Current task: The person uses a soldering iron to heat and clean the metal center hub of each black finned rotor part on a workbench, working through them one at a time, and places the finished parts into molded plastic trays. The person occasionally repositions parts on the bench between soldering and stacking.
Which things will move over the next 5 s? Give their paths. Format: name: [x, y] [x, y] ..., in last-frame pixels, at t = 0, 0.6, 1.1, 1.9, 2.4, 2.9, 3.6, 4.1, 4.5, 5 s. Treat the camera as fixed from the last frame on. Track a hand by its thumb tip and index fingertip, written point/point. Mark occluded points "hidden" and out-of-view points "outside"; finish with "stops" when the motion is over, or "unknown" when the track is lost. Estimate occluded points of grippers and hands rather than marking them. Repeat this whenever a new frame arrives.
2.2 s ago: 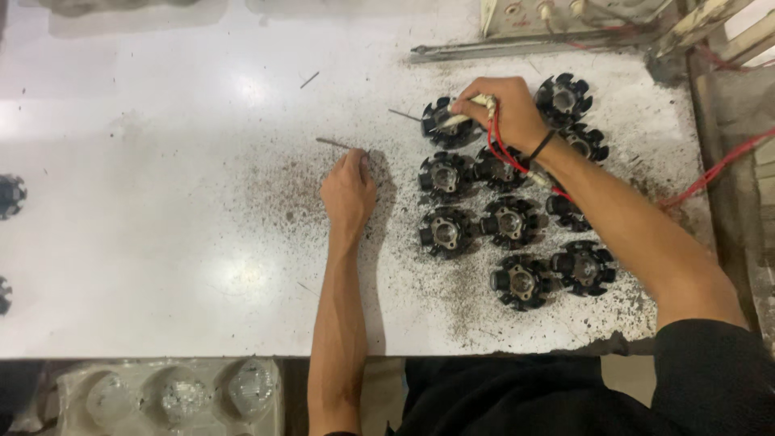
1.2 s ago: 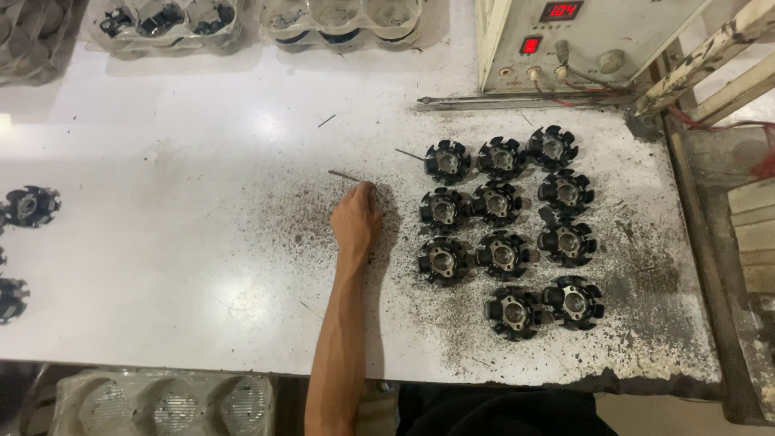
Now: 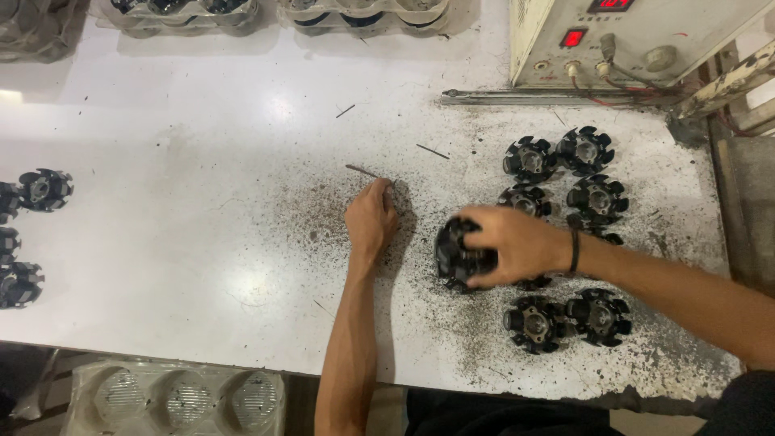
black finned rotor: [467, 248] outside outside outside stops
black finned rotor: [460, 254] outside outside stops
black finned rotor: [458, 264] outside outside stops
black finned rotor: [529, 160] [529, 160] [528, 159] [526, 158] [517, 197] outside outside stops
black finned rotor: [524, 202] [524, 202] [524, 202] [524, 202] [512, 208] outside stops
black finned rotor: [526, 261] [526, 261] [526, 261] [526, 261] [526, 261] [526, 261] [526, 261] [527, 276] [486, 262] [396, 101]
black finned rotor: [534, 325] [534, 325] [534, 325] [534, 325] [534, 325] [534, 325] [534, 325] [534, 325] [482, 272] [391, 110]
left hand: [386, 187]/[389, 183] [391, 193]/[392, 187] [401, 200]/[400, 196] [397, 202]/[396, 189] [396, 196]/[396, 187] [400, 201]/[397, 191] [402, 204]/[398, 186] [383, 198]/[387, 193] [381, 203]/[383, 200] [386, 307]/[390, 288]
right hand: [468, 279]/[463, 252] outside [331, 7]/outside [500, 184]/[502, 138] [500, 229]/[503, 173] [287, 7]/outside [448, 161]/[413, 162] [548, 319]/[503, 295] [477, 290]/[452, 258] [388, 137]/[370, 84]

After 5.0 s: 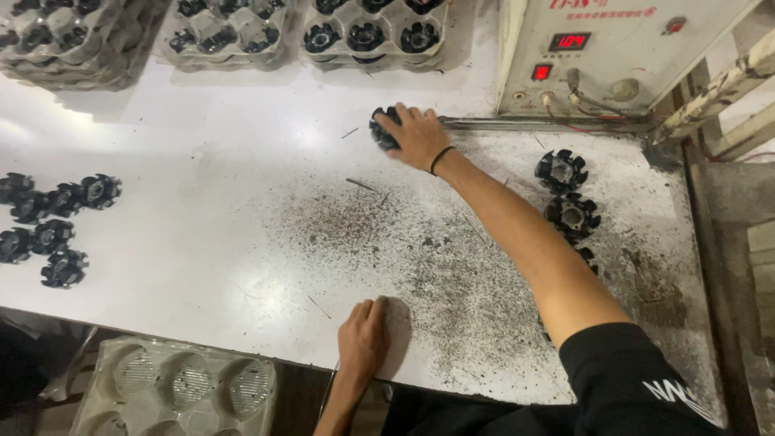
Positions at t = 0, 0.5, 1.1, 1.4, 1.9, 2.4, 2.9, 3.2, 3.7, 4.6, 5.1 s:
black finned rotor: [391, 126] [476, 61] stops
black finned rotor: [386, 133] [475, 77] stops
black finned rotor: [562, 171] [564, 191] [566, 212] [405, 177] [461, 92] stops
black finned rotor: [572, 216] [572, 216] [556, 223] [399, 183] [461, 103] stops
black finned rotor: [582, 262] [582, 262] [582, 262] [582, 262] [582, 262] [596, 304] [415, 186] [405, 90] [423, 85] stops
black finned rotor: [570, 328] [570, 328] [570, 328] [570, 328] [570, 328] [570, 328] [412, 195] [402, 100] [424, 98] stops
thin solder wire: hidden hidden hidden hidden hidden hidden hidden hidden [364, 302] [342, 297] [355, 316]
left hand: [378, 314]/[382, 296] [378, 321]/[382, 303] [379, 322]/[384, 309] [379, 321]/[384, 305] [378, 318]/[382, 303] [379, 323]/[384, 310] [380, 316]/[382, 301] [372, 314]/[374, 297] [351, 316]/[348, 302] [327, 333]/[326, 327] [126, 227]/[93, 230]
right hand: [386, 158]/[371, 112] [518, 152]/[531, 130] [534, 253]/[569, 221] [401, 210]/[414, 175] [473, 166]/[451, 142] [608, 346]/[559, 302] [417, 218]/[396, 177] [396, 114]/[386, 62] [370, 283]/[362, 284] [341, 255]/[320, 224] [333, 270]/[313, 230]

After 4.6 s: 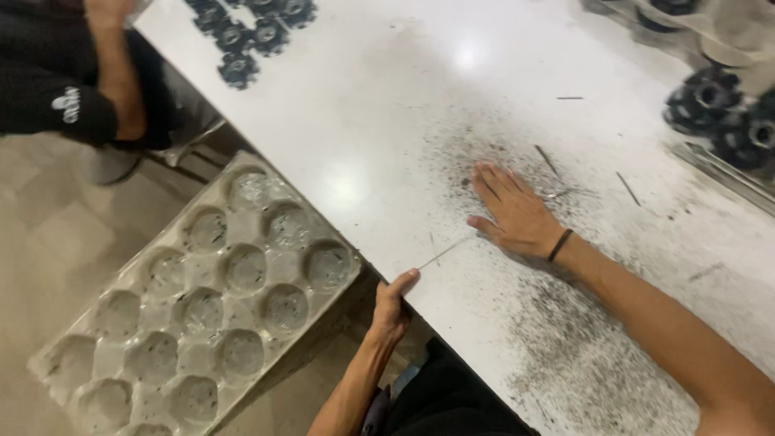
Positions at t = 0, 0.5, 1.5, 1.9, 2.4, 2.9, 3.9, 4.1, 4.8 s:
black finned rotor: [294, 10] [294, 10] [346, 16] [449, 25] [480, 44] [564, 103] outside stops
black finned rotor: hidden hidden hidden [425, 82] [471, 124] [546, 176] [737, 340] stops
black finned rotor: [268, 1] [268, 1] [310, 11] [407, 43] [452, 88] [524, 131] [722, 281] stops
black finned rotor: [269, 35] [269, 35] [316, 55] [413, 127] [413, 127] [522, 212] [686, 398] [717, 422] outside
black finned rotor: [239, 69] [239, 69] [239, 69] [239, 69] [343, 113] [444, 143] [649, 257] stops
black finned rotor: hidden hidden hidden [375, 107] [413, 141] [481, 186] [655, 302] [664, 301] [663, 307]
black finned rotor: hidden hidden outside [362, 66] [393, 97] [483, 111] [613, 166] stops
thin solder wire: [446, 251] [447, 276] stops
left hand: [415, 273]/[411, 264] [314, 65]/[283, 48] [326, 8]/outside [358, 30]/[315, 4] [433, 146]/[404, 86] [542, 202]/[497, 135] [613, 328]/[640, 313] [660, 337]/[694, 325] [758, 345]/[768, 335]
right hand: [478, 217]/[477, 174] [465, 227]/[469, 176] [467, 237]/[472, 188] [464, 110]/[485, 65] [434, 90]/[442, 56] [508, 136]/[528, 97] [644, 420]/[682, 411] [666, 429]/[707, 426] outside/[740, 425]

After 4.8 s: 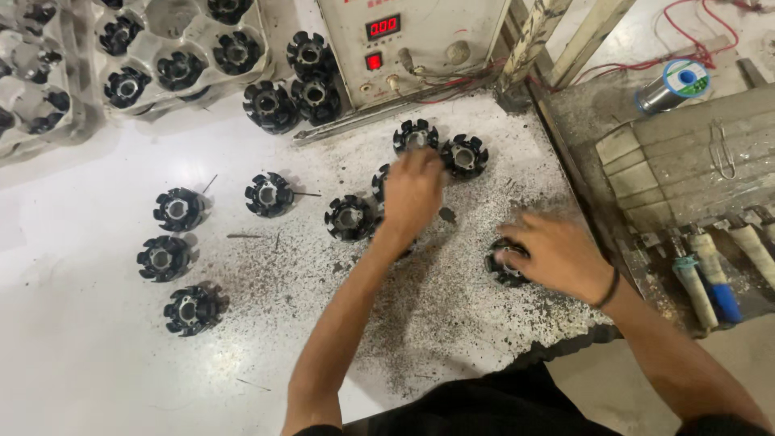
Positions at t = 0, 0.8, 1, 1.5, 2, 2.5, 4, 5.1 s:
black finned rotor: [415, 139] [415, 139] [465, 153] [456, 134] stops
black finned rotor: [464, 155] [489, 200] [484, 202] [472, 183] stops
black finned rotor: [387, 183] [387, 183] [387, 183] [387, 183] [411, 171] [495, 232] [491, 226] [491, 226]
black finned rotor: [510, 260] [490, 257] [490, 257] [487, 255] [484, 227] [508, 291] [514, 286] [514, 286]
black finned rotor: [349, 218] [349, 218] [349, 218] [349, 218] [349, 218] [349, 218] [409, 154] [406, 150]
black finned rotor: [392, 228] [393, 236] [393, 236] [393, 236] [393, 236] [393, 236] [424, 212] [426, 191]
black finned rotor: [269, 194] [269, 194] [269, 194] [269, 194] [269, 194] [269, 194] [269, 194] [443, 244]
left hand: [451, 183]/[446, 173] [473, 245]/[484, 225] [459, 178]/[460, 155] [464, 204]/[465, 176] [428, 189]/[411, 176] [472, 268]/[488, 244] [418, 173]/[407, 149] [426, 218]/[423, 192]
right hand: [500, 250]/[499, 224] [491, 230]/[491, 210] [482, 229]/[486, 211] [488, 291]/[484, 254] [481, 255]/[484, 228] [514, 326]/[508, 295] [422, 240]/[437, 220] [444, 275]/[454, 251]

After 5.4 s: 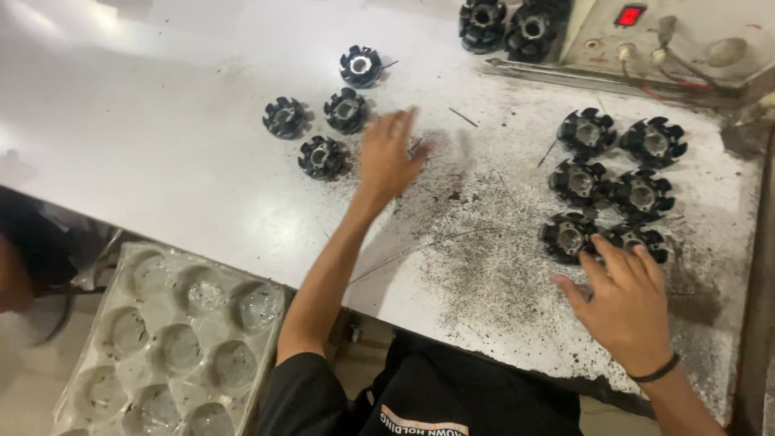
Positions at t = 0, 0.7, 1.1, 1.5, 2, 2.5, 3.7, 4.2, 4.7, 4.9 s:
black finned rotor: [346, 110] [423, 154] [493, 208] [552, 310] [560, 295] stops
black finned rotor: [283, 117] [283, 117] [283, 117] [283, 117] [283, 117] [401, 122] [532, 131] [533, 123] stops
black finned rotor: [321, 156] [321, 156] [321, 156] [321, 156] [321, 156] [321, 156] [516, 183] [523, 173] stops
black finned rotor: [361, 65] [361, 65] [361, 65] [361, 65] [361, 65] [361, 65] [361, 65] [360, 63] [450, 160] [502, 241]
left hand: [437, 147]/[419, 107] [414, 172]/[415, 145] [484, 240]/[493, 216] [542, 270]/[559, 246] [565, 205]/[577, 184] [418, 140]/[408, 125] [531, 151]/[531, 132] [416, 75]/[387, 44] [448, 193]/[457, 169] [474, 258]/[495, 239]
right hand: [554, 280]/[583, 255] [559, 267]/[576, 243] [556, 267]/[572, 242] [534, 334]/[553, 309] [552, 283]/[573, 264] [546, 251]/[562, 230] [494, 214]/[524, 203] [506, 213]/[526, 184] [518, 206]/[533, 188] [530, 209]/[534, 181]

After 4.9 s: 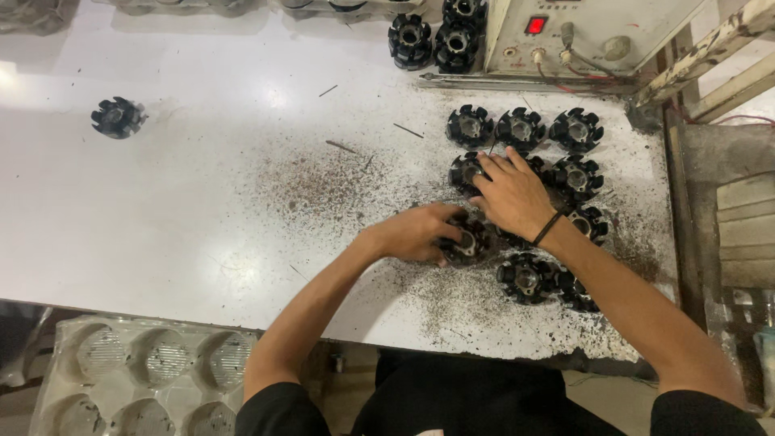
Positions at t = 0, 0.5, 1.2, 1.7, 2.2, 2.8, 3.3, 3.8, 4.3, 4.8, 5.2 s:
black finned rotor: [464, 240] [471, 226] stops
black finned rotor: [116, 116] [116, 116] [119, 108] [186, 166] [475, 304] [473, 284] stops
thin solder wire: [377, 259] [377, 259] [377, 259] [377, 259] [377, 259] [363, 279] [453, 319] [578, 373] [537, 365] [452, 338] [395, 314]
soldering iron with teal collar: outside outside outside outside outside outside outside outside [641, 381] [579, 329] [550, 335]
left hand: [441, 261]/[456, 240] [467, 200]/[471, 174] [177, 119]/[99, 92] [212, 162]/[190, 162] [455, 330]/[461, 302] [440, 222]/[441, 203] [402, 191]/[401, 185] [508, 349]/[521, 350] [601, 403]/[613, 395] [562, 350]/[572, 345] [441, 288]/[456, 273]
right hand: [482, 206]/[481, 180] [457, 255]/[477, 236] [512, 298]/[519, 268] [479, 263]/[485, 232] [486, 276]/[483, 254] [461, 315]/[477, 291] [569, 332]/[581, 321] [747, 366]/[770, 376] [618, 395]/[646, 394] [577, 381]/[581, 317] [559, 344]/[550, 323]

